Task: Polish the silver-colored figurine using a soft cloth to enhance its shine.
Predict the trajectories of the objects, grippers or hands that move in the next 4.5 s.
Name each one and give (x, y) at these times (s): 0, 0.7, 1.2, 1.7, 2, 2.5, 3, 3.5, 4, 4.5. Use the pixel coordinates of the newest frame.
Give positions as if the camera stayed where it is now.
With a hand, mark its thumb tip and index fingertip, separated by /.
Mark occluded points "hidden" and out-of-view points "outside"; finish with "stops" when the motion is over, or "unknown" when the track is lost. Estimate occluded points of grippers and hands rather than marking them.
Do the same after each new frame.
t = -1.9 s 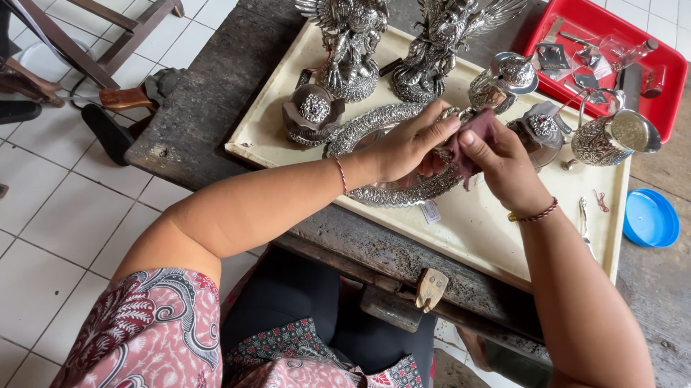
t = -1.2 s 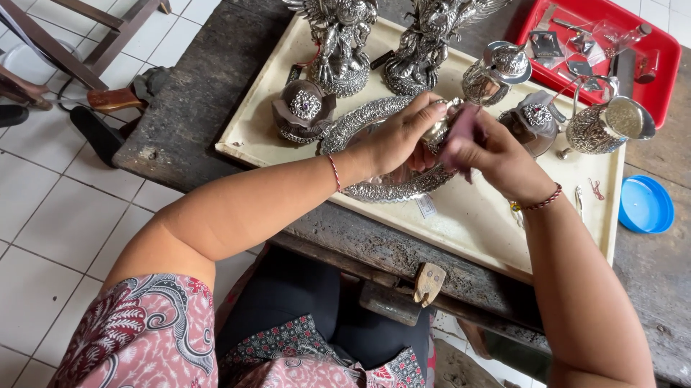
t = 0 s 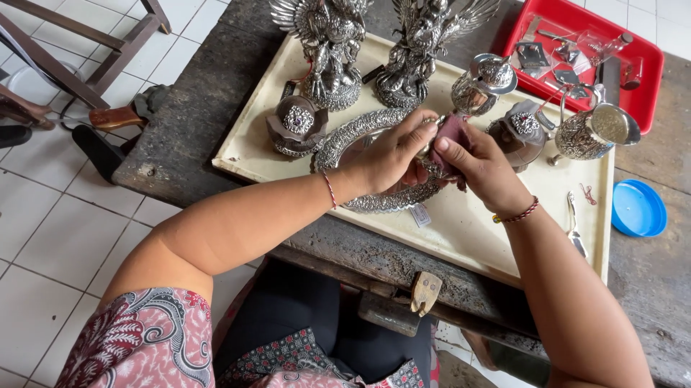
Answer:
maroon polishing cloth: (449, 140) (448, 140) (448, 148) (446, 151) (446, 151) (448, 151) (454, 154) (451, 144) (449, 153) (451, 148)
right hand: (438, 140)/(438, 153) (434, 147)/(438, 147) (421, 154)/(428, 144) (423, 159)/(434, 146) (417, 164)/(428, 140) (424, 162)/(431, 141) (445, 146)/(436, 145) (445, 131)/(440, 140) (413, 180)/(426, 144) (422, 156)/(433, 147)

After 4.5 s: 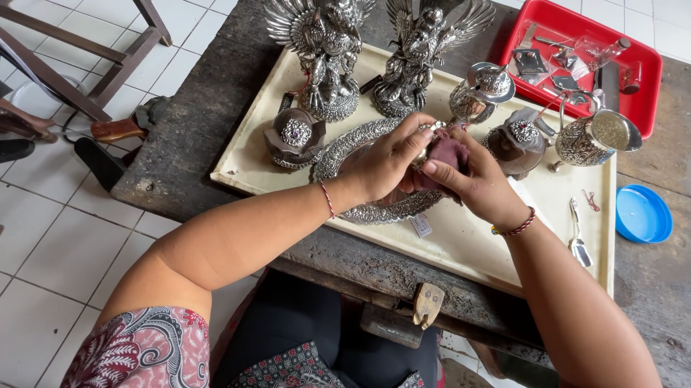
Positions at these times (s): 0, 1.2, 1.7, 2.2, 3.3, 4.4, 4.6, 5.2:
small silver and gold figurine: (422, 154) (423, 152) (419, 145) (415, 139) (418, 154) (416, 161) (427, 166) (428, 188)
maroon polishing cloth: (445, 156) (450, 153) (450, 154) (444, 150) (444, 160) (443, 156) (458, 143) (466, 139)
left hand: (426, 128)/(437, 125) (422, 122)/(434, 124) (414, 118)/(431, 121) (407, 108)/(429, 122) (421, 128)/(427, 138) (422, 137)/(430, 141) (428, 141)/(433, 146) (448, 170)/(453, 155)
right hand: (416, 165)/(428, 156) (433, 156)/(430, 138) (420, 167)/(429, 144) (419, 161)/(441, 120) (416, 181)/(432, 141) (413, 179)/(431, 149) (441, 141)/(449, 154) (474, 125)/(477, 135)

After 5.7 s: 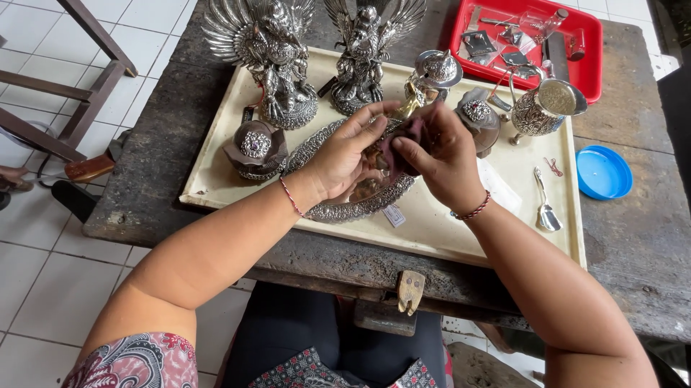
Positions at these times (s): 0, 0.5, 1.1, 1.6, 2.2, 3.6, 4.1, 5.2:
maroon polishing cloth: (408, 141) (407, 145) (406, 149) (408, 152) (407, 156) (412, 154) (408, 158) (416, 154)
left hand: (385, 121)/(399, 104) (382, 119)/(388, 98) (382, 133)/(388, 121) (382, 132)/(387, 114) (378, 128)/(389, 120) (381, 125)/(391, 114) (384, 128)/(393, 116) (391, 136)/(394, 121)
right hand: (396, 140)/(410, 124) (393, 138)/(416, 98) (408, 141)/(410, 129) (409, 141)/(405, 122) (405, 149)/(413, 130) (404, 133)/(410, 124) (406, 145)/(417, 127) (405, 137)/(418, 134)

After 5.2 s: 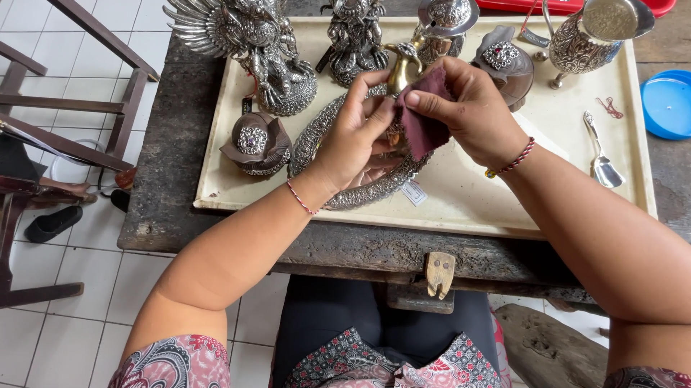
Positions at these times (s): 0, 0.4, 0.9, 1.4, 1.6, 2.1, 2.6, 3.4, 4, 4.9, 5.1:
small silver and gold figurine: (397, 94) (391, 92) (392, 90) (404, 86) (405, 79) (400, 80) (401, 81) (387, 93) (383, 102) (397, 145) (396, 149)
maroon polishing cloth: (423, 116) (418, 121) (409, 123) (409, 123) (409, 123) (404, 118) (400, 124) (403, 124) (447, 72) (415, 102) (421, 100)
left hand: (390, 100)/(393, 82) (379, 93)/(383, 75) (378, 92)/(382, 80) (387, 95)/(390, 73) (386, 93)/(395, 73) (383, 90)/(392, 70) (385, 91)/(392, 77) (364, 85)/(369, 75) (373, 87)/(387, 74) (413, 131)/(412, 122) (416, 134)/(410, 132)
right hand: (408, 99)/(423, 92) (403, 106)/(418, 102) (396, 110)/(414, 100) (391, 115)/(421, 77) (395, 107)/(423, 75) (389, 107)/(414, 75) (387, 104)/(418, 79) (392, 119)/(398, 77) (468, 69)/(459, 48) (412, 80)/(423, 66) (423, 73)/(431, 73)

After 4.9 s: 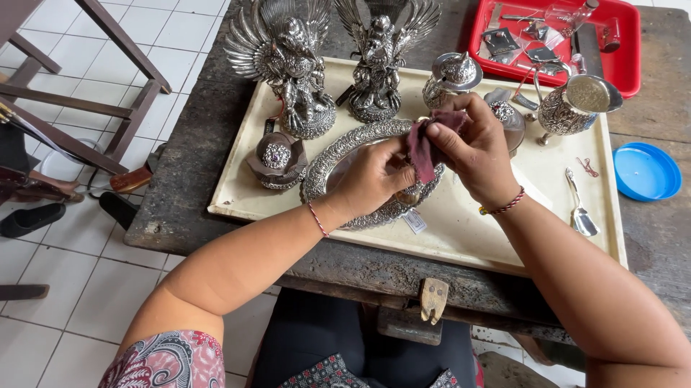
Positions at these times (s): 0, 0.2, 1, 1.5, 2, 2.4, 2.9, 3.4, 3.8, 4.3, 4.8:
small silver and gold figurine: (411, 178) (410, 181) (410, 183) (408, 184) (407, 182) (408, 182) (408, 188) (410, 189) (414, 187) (413, 192) (413, 194)
maroon polishing cloth: (429, 143) (434, 142) (433, 150) (433, 149) (428, 146) (428, 143) (434, 153) (435, 156) (438, 144) (432, 151) (434, 160)

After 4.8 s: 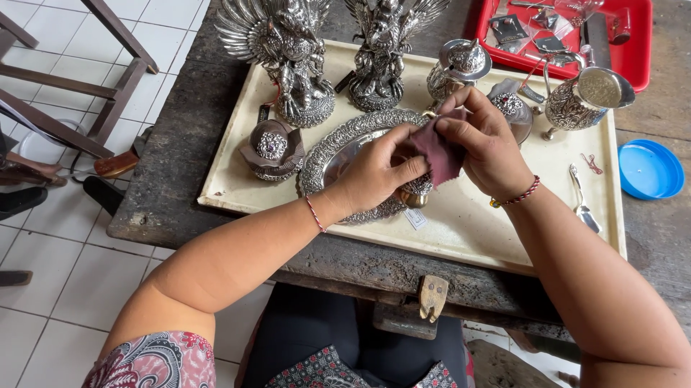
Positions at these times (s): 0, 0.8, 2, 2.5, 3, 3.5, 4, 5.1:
right hand: (437, 121)/(443, 111) (436, 120)/(442, 115) (443, 112)/(441, 115) (430, 119)/(433, 108) (430, 117)/(432, 109) (428, 117)/(433, 109) (430, 117)/(438, 113) (440, 106)/(438, 121)

